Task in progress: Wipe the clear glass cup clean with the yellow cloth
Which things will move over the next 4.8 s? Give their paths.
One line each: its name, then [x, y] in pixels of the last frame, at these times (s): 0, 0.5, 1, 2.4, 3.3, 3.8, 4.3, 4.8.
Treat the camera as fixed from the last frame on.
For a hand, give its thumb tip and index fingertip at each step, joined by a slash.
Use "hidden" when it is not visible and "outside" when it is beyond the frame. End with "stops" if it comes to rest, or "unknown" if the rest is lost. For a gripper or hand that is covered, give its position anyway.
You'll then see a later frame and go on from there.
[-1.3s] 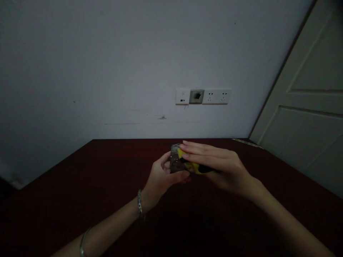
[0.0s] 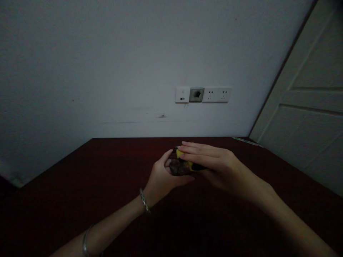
yellow and black cloth: [189, 163] [191, 160] [192, 162] [189, 160] [194, 157] [193, 161] [199, 160] [197, 159]
left hand: [195, 179]/[181, 151] [193, 177]/[179, 149] [193, 182]/[182, 152] [188, 165]/[187, 161] [191, 181]/[185, 152] [190, 176]/[184, 158] [190, 177]/[181, 154] [189, 173]/[183, 154]
right hand: [199, 165]/[177, 157] [200, 162]/[178, 153] [201, 164]/[181, 156] [177, 175]/[183, 139] [184, 174]/[184, 138] [187, 185]/[181, 142] [196, 175]/[186, 141] [199, 166]/[186, 141]

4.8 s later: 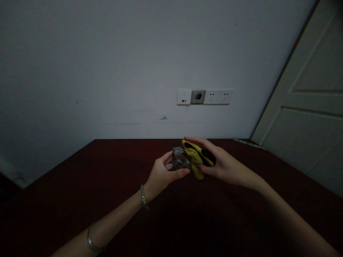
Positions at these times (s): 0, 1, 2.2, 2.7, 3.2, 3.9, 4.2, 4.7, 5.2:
yellow and black cloth: [198, 157] [198, 152] [198, 158] [197, 158] [199, 159] [197, 150] [197, 154] [196, 163] [196, 155]
left hand: [190, 171]/[184, 153] [195, 181]/[185, 154] [194, 182]/[180, 151] [192, 179]/[181, 151] [191, 178]/[178, 149] [188, 174]/[180, 148] [187, 173]/[179, 148] [187, 173]/[179, 148] [188, 177]/[179, 150]
right hand: [200, 165]/[187, 140] [195, 156]/[183, 144] [195, 160]/[183, 152] [196, 161]/[183, 152] [198, 162]/[185, 154] [203, 175]/[182, 172] [204, 166]/[187, 161] [204, 167]/[186, 162] [206, 166]/[183, 161]

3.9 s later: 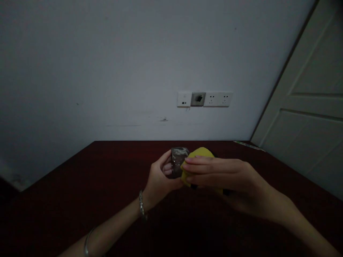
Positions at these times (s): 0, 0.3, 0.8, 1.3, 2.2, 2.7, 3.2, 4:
clear glass cup: [179, 162] [179, 163] [179, 162] [179, 163] [175, 156] [181, 163] [179, 166] [176, 160]
yellow and black cloth: [200, 158] [200, 163] [200, 172] [199, 163] [200, 156] [198, 159] [195, 157] [198, 155]
left hand: [190, 181]/[182, 153] [189, 181]/[181, 154] [190, 181]/[180, 154] [190, 184]/[181, 156] [186, 173]/[176, 149] [192, 182]/[178, 153] [193, 183]/[183, 155] [190, 178]/[183, 158]
right hand: [207, 184]/[186, 182] [208, 174]/[190, 171] [207, 176]/[189, 171] [209, 174]/[186, 170] [209, 170]/[183, 163] [209, 162]/[189, 153] [198, 169]/[178, 165] [190, 180]/[173, 177]

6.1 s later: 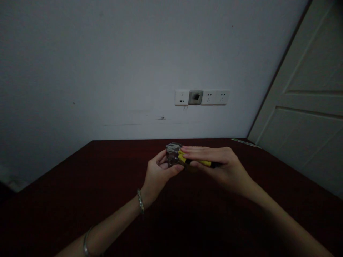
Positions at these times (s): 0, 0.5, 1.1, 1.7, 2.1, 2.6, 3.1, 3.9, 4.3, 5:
clear glass cup: [174, 156] [180, 160] [184, 158] [184, 162] [183, 165] [183, 167] [180, 165] [180, 168] [183, 171] [182, 170]
yellow and black cloth: [196, 161] [198, 160] [197, 154] [197, 157] [201, 160] [204, 156] [200, 157] [201, 166] [202, 162] [201, 159]
left hand: [184, 165]/[176, 149] [189, 174]/[182, 153] [189, 179]/[176, 143] [193, 188]/[177, 143] [194, 189]/[180, 146] [195, 190]/[180, 147] [192, 183]/[177, 146] [190, 187]/[178, 147] [190, 192]/[179, 149] [191, 192]/[179, 149]
right hand: [192, 164]/[183, 153] [190, 183]/[183, 143] [182, 176]/[188, 133] [182, 175]/[185, 136] [192, 173]/[187, 138] [198, 161]/[188, 140] [199, 162]/[185, 147] [208, 168]/[184, 156] [204, 164]/[186, 153] [198, 163]/[186, 149]

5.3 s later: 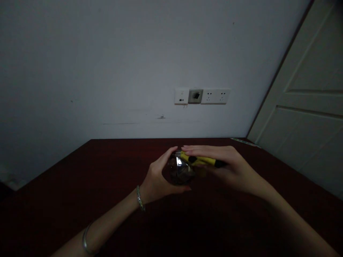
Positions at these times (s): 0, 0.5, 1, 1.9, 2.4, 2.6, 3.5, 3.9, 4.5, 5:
clear glass cup: [181, 168] [182, 168] [183, 169] [181, 168] [181, 168] [184, 172] [183, 171] [187, 176] [184, 172] [180, 166]
left hand: [189, 190]/[178, 147] [190, 189]/[178, 146] [192, 193]/[180, 147] [190, 191]/[178, 147] [191, 192]/[179, 147] [192, 199]/[180, 149] [191, 195]/[181, 150] [193, 200]/[187, 153] [193, 198]/[181, 150] [192, 191]/[177, 148]
right hand: [199, 166]/[185, 153] [206, 166]/[185, 157] [203, 166]/[186, 155] [199, 168]/[185, 156] [198, 167]/[185, 155] [197, 158]/[187, 145] [206, 167]/[183, 158] [208, 167]/[182, 159] [202, 164]/[185, 151] [206, 164]/[185, 150]

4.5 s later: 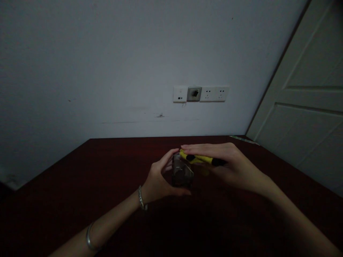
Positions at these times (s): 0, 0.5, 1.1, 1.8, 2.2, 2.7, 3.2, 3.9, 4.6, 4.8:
clear glass cup: [182, 171] [179, 165] [180, 164] [177, 162] [179, 165] [178, 168] [183, 173] [180, 169] [180, 162] [176, 159]
yellow and black cloth: [202, 160] [200, 159] [200, 156] [199, 166] [200, 158] [192, 162] [193, 168] [197, 175] [199, 158] [197, 170]
left hand: [191, 196]/[180, 149] [190, 190]/[176, 148] [191, 187]/[175, 147] [189, 180]/[178, 149] [190, 185]/[177, 149] [189, 185]/[176, 151] [193, 191]/[182, 154] [193, 189]/[181, 152] [190, 179]/[179, 152] [188, 175]/[178, 151]
right hand: [200, 163]/[183, 151] [204, 163]/[183, 150] [208, 161]/[185, 146] [207, 167]/[182, 157] [204, 161]/[182, 150] [201, 165]/[176, 158] [202, 169]/[175, 165] [201, 177]/[176, 179] [205, 162]/[181, 149] [205, 170]/[177, 163]

